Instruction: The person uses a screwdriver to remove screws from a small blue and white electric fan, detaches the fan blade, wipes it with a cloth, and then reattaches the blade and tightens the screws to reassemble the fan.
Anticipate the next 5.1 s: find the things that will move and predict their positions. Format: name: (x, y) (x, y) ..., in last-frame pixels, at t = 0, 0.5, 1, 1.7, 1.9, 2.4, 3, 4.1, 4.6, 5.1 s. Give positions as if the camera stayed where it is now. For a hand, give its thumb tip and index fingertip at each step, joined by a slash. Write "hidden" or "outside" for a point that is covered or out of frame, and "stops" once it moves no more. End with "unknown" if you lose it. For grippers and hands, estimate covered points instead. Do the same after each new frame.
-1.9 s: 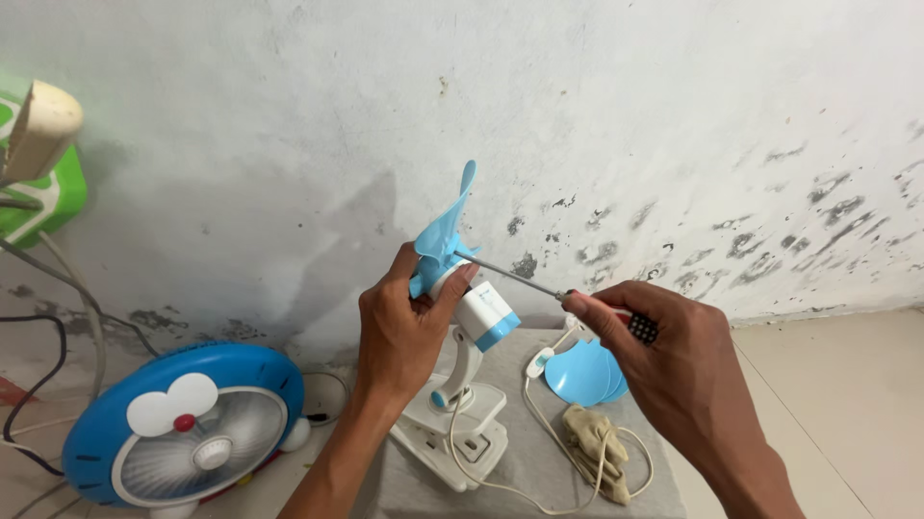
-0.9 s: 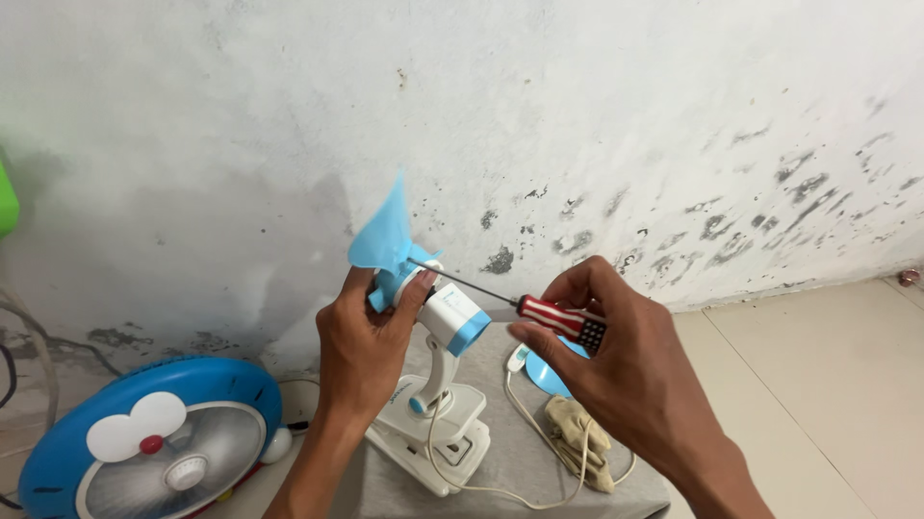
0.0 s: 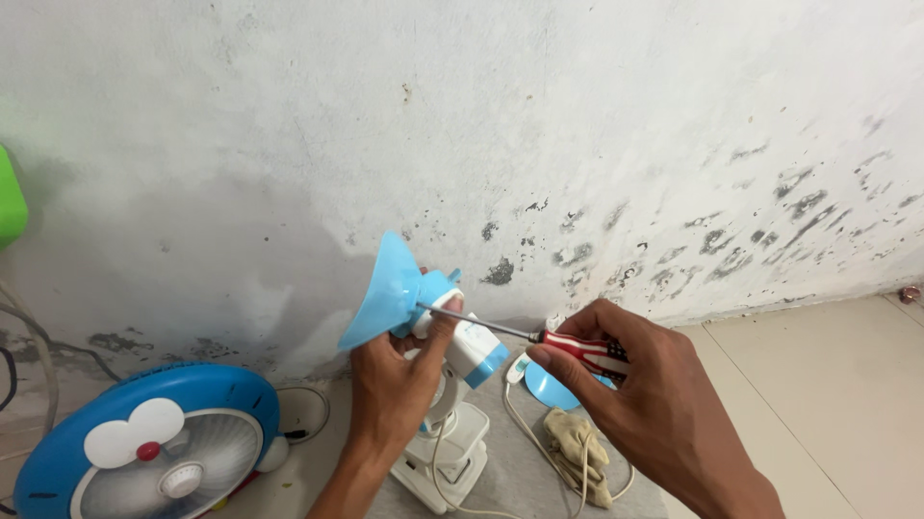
small blue and white clip fan: (462, 343) (464, 342) (464, 339) (463, 333) (464, 335) (464, 340) (439, 290) (430, 304) stops
screwdriver with flag-pattern handle: (534, 337) (550, 337) (567, 342) (513, 333) (513, 333) (509, 340) (571, 312) (499, 363) (495, 362) (482, 364)
left hand: (457, 308)/(431, 289) (490, 332)/(430, 280) (498, 337)/(439, 261) (492, 334)/(431, 267) (495, 337)/(438, 267) (489, 351)/(421, 268) (464, 336)/(453, 323) (459, 329)/(437, 304) stops
right hand: (538, 353)/(557, 353) (553, 354)/(577, 358) (573, 356)/(597, 364) (499, 347)/(500, 373) (503, 346)/(507, 376) (505, 352)/(508, 391) (580, 346)/(583, 316) (502, 381)/(500, 350) (497, 379)/(503, 356) (485, 377)/(490, 381)

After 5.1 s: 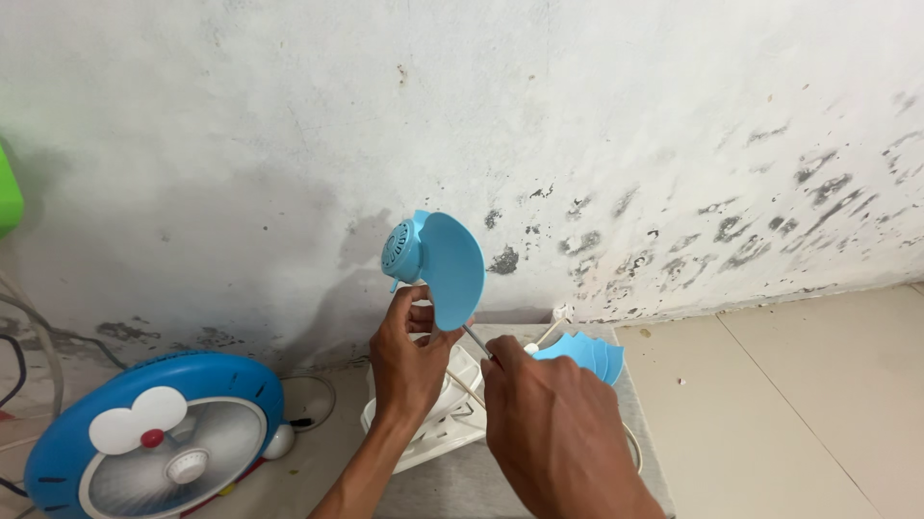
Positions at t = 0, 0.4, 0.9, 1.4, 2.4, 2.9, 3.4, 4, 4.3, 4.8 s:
small blue and white clip fan: (439, 294) (434, 290) (463, 292) (508, 311) (459, 321) (464, 323) (468, 326) stops
screwdriver with flag-pattern handle: (488, 353) (494, 350) (554, 292) (550, 298) (546, 321) (538, 317) (543, 326) stops
left hand: (471, 320)/(439, 295) (464, 321)/(438, 298) (470, 351)/(473, 323) (494, 373)/(471, 333) (404, 285)/(412, 302) (411, 293)/(415, 306) (418, 298)/(418, 289) (422, 302)/(422, 292) (422, 310)/(419, 289) (421, 310)/(411, 280)
right hand: (491, 366)/(497, 371) (496, 355)/(500, 358) (507, 331)/(539, 316) (502, 330)/(547, 317) (554, 344)/(548, 311) (542, 342)/(539, 303) (545, 357)/(565, 310) (544, 353)/(573, 307) (538, 350)/(574, 329) (539, 353)/(576, 332)

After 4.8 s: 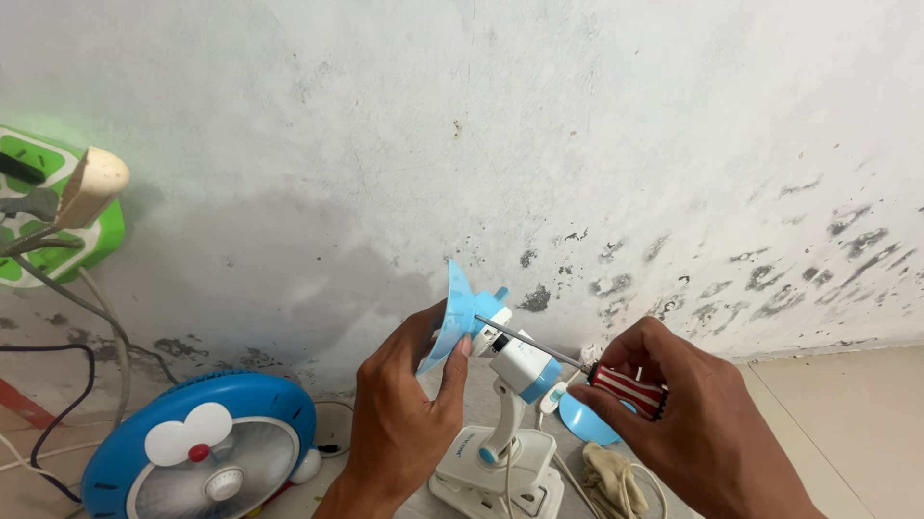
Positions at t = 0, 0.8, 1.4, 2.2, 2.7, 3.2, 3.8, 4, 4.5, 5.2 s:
screwdriver with flag-pattern handle: (585, 369) (580, 362) (592, 371) (564, 356) (571, 359) (575, 363) (583, 370) (584, 369) (594, 380) (580, 379)
left hand: (464, 344)/(454, 314) (467, 347)/(459, 312) (469, 348)/(460, 315) (464, 342)/(460, 313) (469, 344)/(463, 319) (469, 344)/(463, 317) (470, 344)/(464, 316) (470, 343)/(464, 316) (472, 348)/(470, 325) (473, 347)/(471, 326)
right hand: (575, 391)/(611, 373) (592, 368)/(607, 383) (587, 388)/(608, 389) (588, 375)/(589, 392) (592, 378)/(600, 393) (598, 372)/(606, 415) (567, 385)/(587, 371) (590, 391)/(609, 405) (579, 387)/(597, 392) (595, 393)/(607, 410)

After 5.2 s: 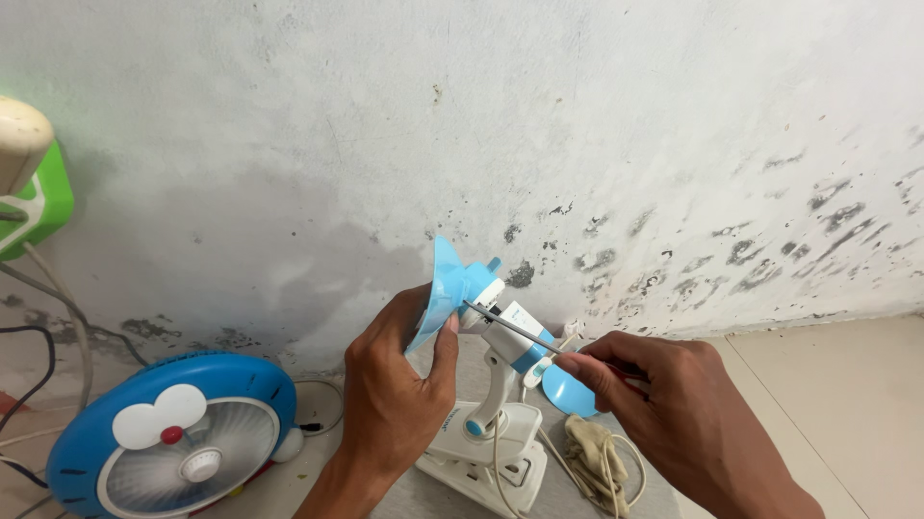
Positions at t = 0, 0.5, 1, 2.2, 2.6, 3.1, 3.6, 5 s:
small blue and white clip fan: (510, 334) (511, 333) (510, 335) (508, 333) (508, 334) (506, 334) (503, 332) (496, 347)
screwdriver with flag-pattern handle: (563, 355) (563, 352) (579, 356) (575, 355) (570, 355) (567, 360) (534, 360) (528, 301)
left hand: (453, 323)/(450, 302) (452, 324)/(450, 304) (452, 327)/(449, 304) (451, 327)/(448, 306) (451, 328)/(448, 306) (448, 326)/(445, 304) (448, 336)/(443, 294) (496, 377)/(491, 376)
right hand: (578, 368)/(590, 385) (593, 374)/(614, 393) (565, 374)/(591, 381) (578, 377)/(609, 395) (552, 366)/(581, 374) (546, 369)/(582, 373) (561, 361)/(581, 409) (529, 327)/(517, 302)

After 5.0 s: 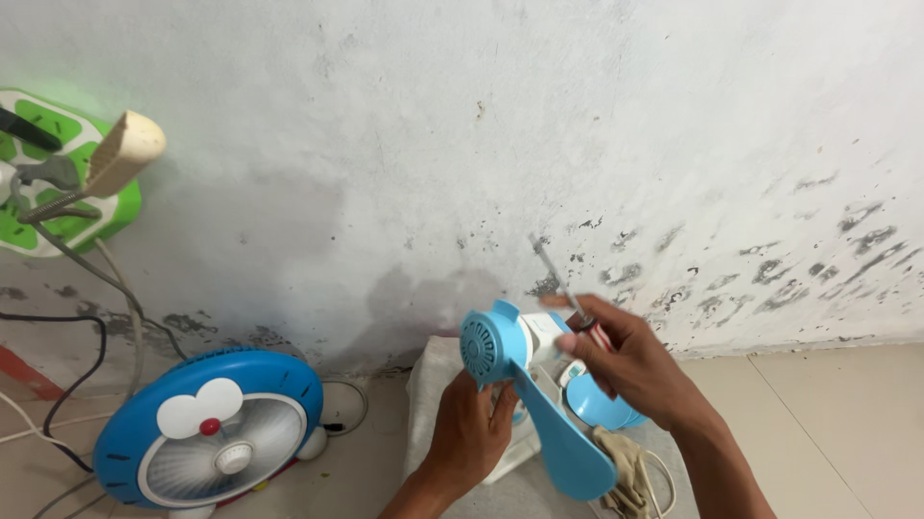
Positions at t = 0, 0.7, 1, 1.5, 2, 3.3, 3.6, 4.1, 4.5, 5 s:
small blue and white clip fan: (520, 353) (502, 341) (482, 342) (533, 342) (530, 346) (549, 355) (543, 350) stops
screwdriver with flag-pattern handle: (580, 314) (605, 353) hidden hidden hidden (584, 471) stops
light blue fan blade: (595, 402) (595, 402) (595, 402) (595, 402) (595, 402) (595, 402) (627, 399) (622, 395) (738, 311) (867, 322)
left hand: (520, 383)/(514, 381) (493, 353)/(486, 338) (474, 347)/(472, 347) (520, 348)/(514, 327) (513, 351)/(509, 337) (579, 383)/(515, 306) (579, 381)/(510, 314) (572, 380)/(494, 323) (572, 378)/(495, 327) (564, 378)/(493, 319)
right hand: (557, 336)/(544, 309) (601, 356)/(603, 380) (576, 404)/(580, 399) (541, 439)/(563, 410) (544, 445)/(562, 415) (582, 410)/(631, 398) (583, 412)/(634, 399) (596, 401)/(619, 419) (721, 319)/(723, 349) (720, 337)/(714, 348)

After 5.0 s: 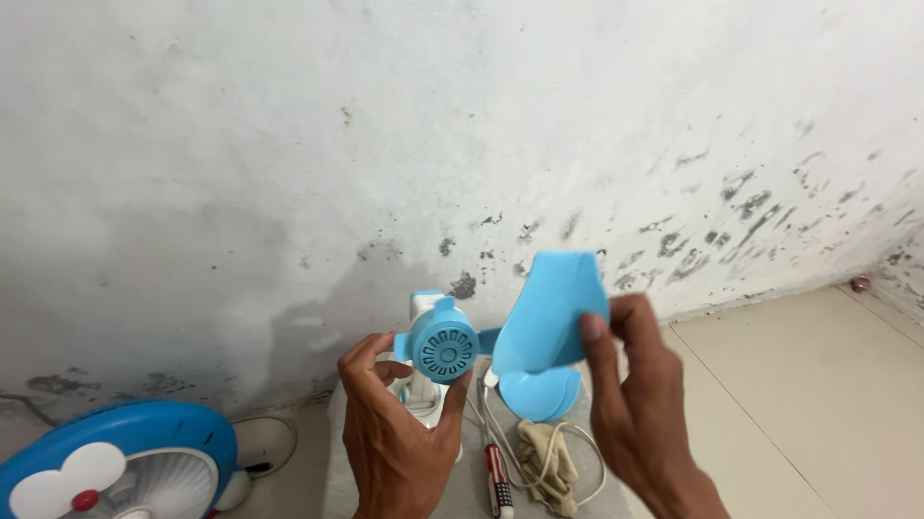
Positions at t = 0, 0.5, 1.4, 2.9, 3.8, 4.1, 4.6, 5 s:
light blue fan blade: (553, 313) (509, 364) (537, 333) (532, 343) (524, 340) (553, 334) (554, 399) (572, 353)
left hand: (469, 381)/(388, 333) (402, 386)/(354, 307) (467, 377)/(391, 316) (470, 371)/(419, 301) (469, 375)/(426, 298) (467, 379)/(410, 301) (511, 387)/(508, 365) (489, 341)/(483, 336)
right hand: (595, 320)/(596, 331) (558, 353)/(550, 365) (591, 332)/(583, 316) (569, 329)/(560, 317) (562, 329)/(550, 318) (587, 321)/(577, 310) (582, 358)/(566, 355) (543, 369)/(527, 362)

